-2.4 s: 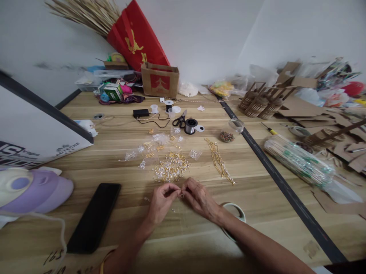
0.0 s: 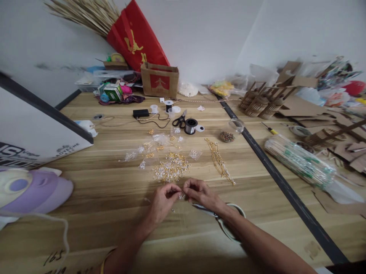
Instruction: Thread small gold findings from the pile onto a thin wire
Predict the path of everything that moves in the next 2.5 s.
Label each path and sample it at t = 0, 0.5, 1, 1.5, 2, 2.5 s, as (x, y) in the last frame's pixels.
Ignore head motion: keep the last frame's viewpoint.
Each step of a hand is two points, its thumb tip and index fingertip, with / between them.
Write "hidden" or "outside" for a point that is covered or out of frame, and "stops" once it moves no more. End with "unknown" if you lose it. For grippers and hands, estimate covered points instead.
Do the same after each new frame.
right hand: (183, 189)/(186, 193) (185, 191)/(185, 187) (183, 194)/(182, 197) (184, 192)/(185, 195) (187, 190)/(187, 182) (189, 189)/(187, 181)

